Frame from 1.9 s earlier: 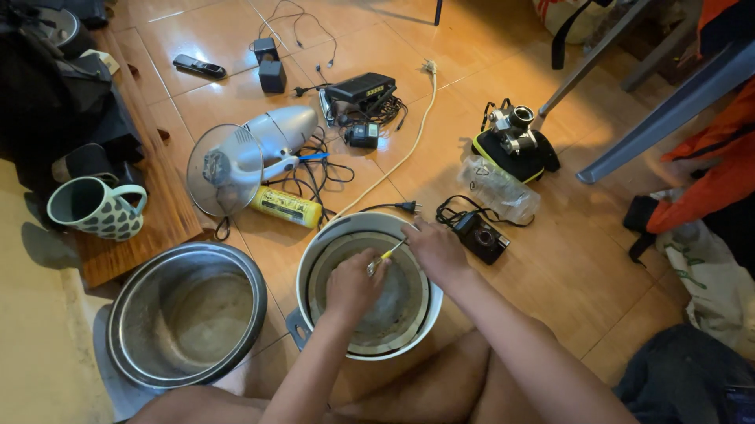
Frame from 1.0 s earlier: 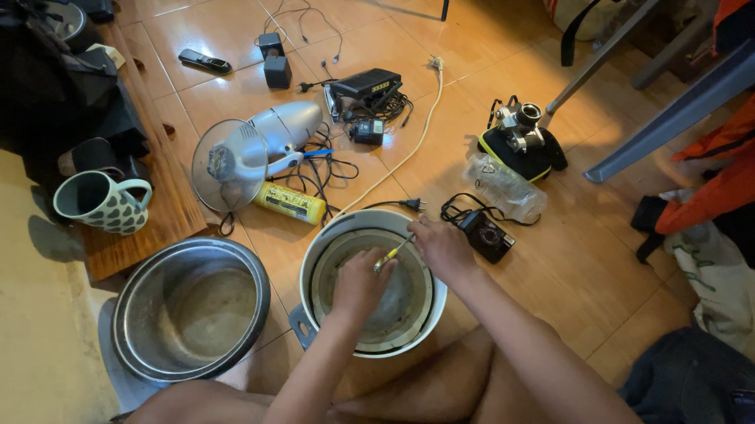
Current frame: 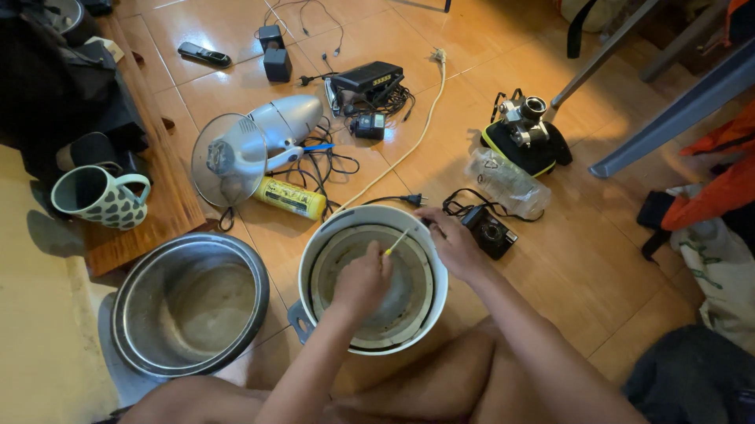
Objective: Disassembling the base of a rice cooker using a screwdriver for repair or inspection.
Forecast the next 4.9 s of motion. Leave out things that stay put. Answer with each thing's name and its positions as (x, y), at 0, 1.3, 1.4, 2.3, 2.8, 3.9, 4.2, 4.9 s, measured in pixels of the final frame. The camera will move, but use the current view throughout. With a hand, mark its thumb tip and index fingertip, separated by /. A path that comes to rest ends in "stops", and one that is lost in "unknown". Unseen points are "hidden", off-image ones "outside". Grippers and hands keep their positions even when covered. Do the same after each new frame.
yellow-handled screwdriver: (389, 251) (489, 260) (499, 258) (463, 280) (353, 252) (305, 212) (303, 242) (343, 207)
left hand: (389, 258)/(383, 259) (494, 273)/(487, 258) (513, 272)/(501, 263) (468, 292)/(466, 283) (353, 270)/(350, 241) (312, 228)/(303, 205) (303, 261)/(299, 245) (356, 217)/(350, 195)
right hand: (434, 228)/(415, 212) (467, 265)/(461, 253) (480, 275)/(473, 269) (483, 244)/(475, 242) (413, 234)/(404, 229) (433, 219)/(431, 196) (391, 264)/(381, 254) (325, 366)/(305, 323)

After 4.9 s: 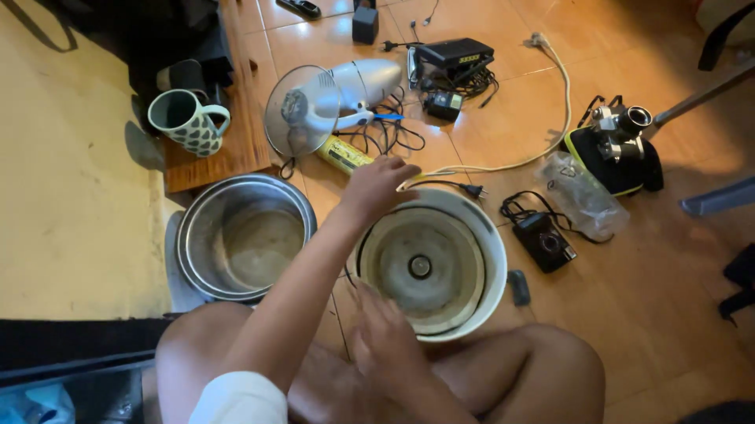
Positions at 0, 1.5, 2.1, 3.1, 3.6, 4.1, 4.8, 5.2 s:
yellow-handled screwdriver: (408, 184) (426, 220) (427, 246) (415, 241) (434, 245) (428, 239) (431, 228) (436, 234)
white rice cooker body: (429, 264) (418, 284) (416, 286) (405, 274) stops
left hand: (419, 196)/(417, 173) (428, 229)/(423, 220) (426, 255)/(423, 250) (416, 248)/(422, 235) (436, 253)/(432, 246) (429, 245)/(430, 238) (429, 246)/(430, 240) (439, 239)/(433, 256)
right hand: (360, 331)/(350, 286) (469, 245)/(478, 207) (461, 232)/(463, 211) (450, 224)/(445, 203) (450, 220)/(441, 197) (445, 218)/(435, 193) (442, 221)/(443, 203) (444, 219)/(447, 219)

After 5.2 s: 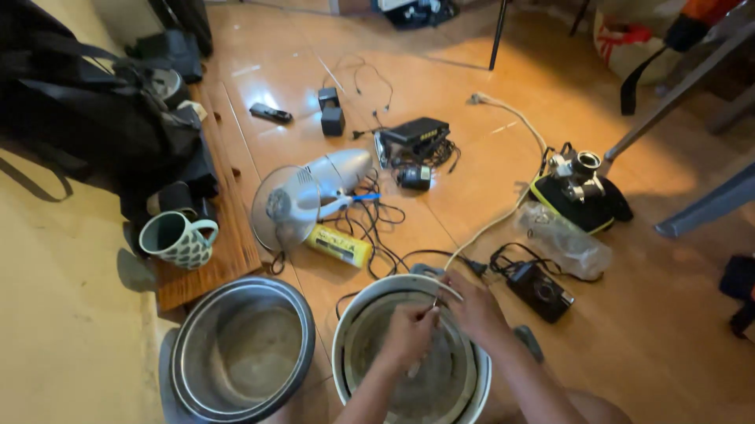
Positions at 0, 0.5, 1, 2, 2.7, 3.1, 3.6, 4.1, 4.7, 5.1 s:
yellow-handled screwdriver: (433, 306) (427, 320) stops
left hand: (437, 310)/(434, 329) (436, 331)/(431, 307) (429, 328)/(436, 325) (440, 337)/(419, 319) (435, 332)/(420, 324) (417, 314)/(425, 343) (420, 312)/(428, 348) (443, 332)/(434, 343) (434, 322)/(433, 331) (435, 335)/(419, 321)
right hand: (437, 291)/(440, 289) (437, 302)/(436, 300) (453, 289)/(444, 275) (450, 294)/(450, 284) (449, 295)/(446, 285) (451, 295)/(447, 283) (449, 294)/(444, 280) (449, 295)/(437, 274) (451, 294)/(441, 279) (450, 305)/(450, 299)

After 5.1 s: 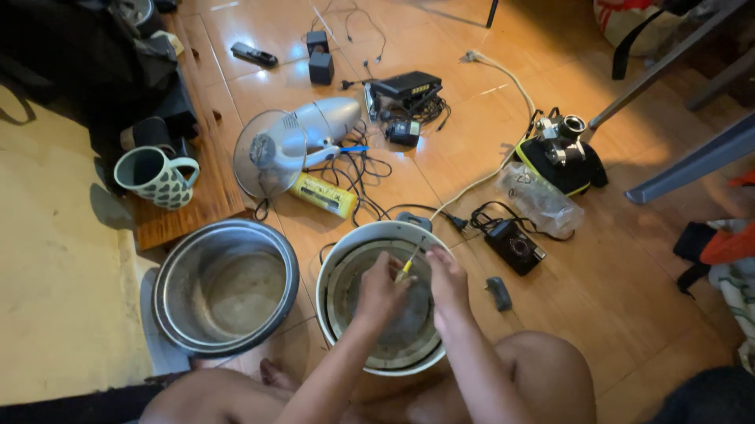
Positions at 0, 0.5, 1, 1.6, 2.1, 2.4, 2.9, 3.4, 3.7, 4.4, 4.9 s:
yellow-handled screwdriver: (406, 267) (405, 265) (402, 263) (403, 263) (405, 264) (402, 267) (405, 264) (403, 265) (402, 269) (387, 270) (389, 270)
left hand: (414, 280)/(400, 267) (405, 269)/(406, 270) (399, 271)/(402, 271) (398, 268)/(402, 278) (399, 262)/(404, 277) (410, 272)/(402, 267) (408, 269)/(405, 267) (405, 267)/(403, 274) (413, 276)/(403, 269) (391, 277)/(387, 272) (394, 277)/(390, 270)
right hand: (430, 253)/(430, 248) (420, 240)/(415, 240) (416, 239)/(412, 240) (414, 238)/(412, 237) (418, 239)/(416, 240) stops

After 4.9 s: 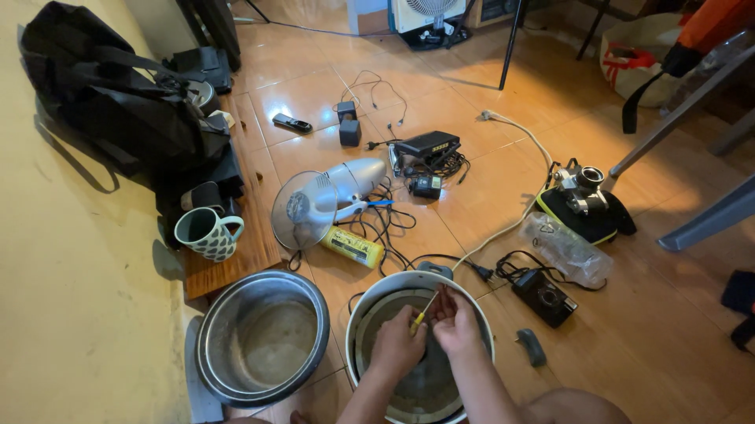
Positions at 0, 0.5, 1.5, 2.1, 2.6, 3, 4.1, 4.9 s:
yellow-handled screwdriver: (419, 319) (419, 318) (415, 313) (418, 309) (416, 307) (419, 304) (413, 303) (431, 307)
left hand: (424, 326)/(420, 320) (423, 324)/(421, 319) (424, 321)/(414, 313) (429, 320)/(416, 307) (423, 320)/(408, 317) (423, 311)/(422, 325) (417, 311)/(407, 313) (426, 306)/(436, 330)
right hand: (448, 291)/(448, 287) (443, 292)/(446, 291) (504, 347)/(501, 343) (429, 296)/(424, 294) (421, 280)/(419, 281) (423, 276)/(422, 279) (429, 275)/(424, 266) (445, 282)/(442, 272)

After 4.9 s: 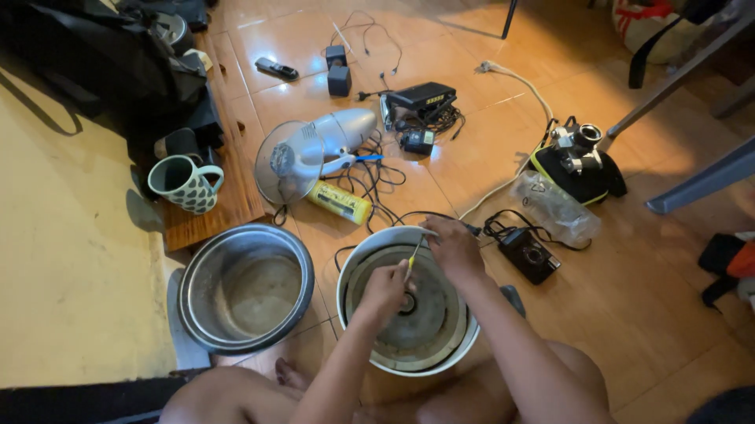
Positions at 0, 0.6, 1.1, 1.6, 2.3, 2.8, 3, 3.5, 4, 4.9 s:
left hand: (405, 261)/(414, 284) (412, 268)/(405, 276) (402, 275)/(401, 268) (407, 266)/(404, 281) (406, 266)/(405, 264) (407, 264)/(402, 278) (410, 265)/(401, 261) (407, 260)/(403, 272) (405, 258)/(401, 275) (412, 267)/(406, 264)
right hand: (426, 237)/(422, 227) (427, 238)/(424, 228) (428, 237)/(423, 225) (428, 236)/(422, 225) (425, 238)/(422, 229) (428, 234)/(424, 226) (426, 235)/(424, 227) (435, 241)/(424, 225) (435, 242)/(425, 222) (430, 244)/(424, 246)

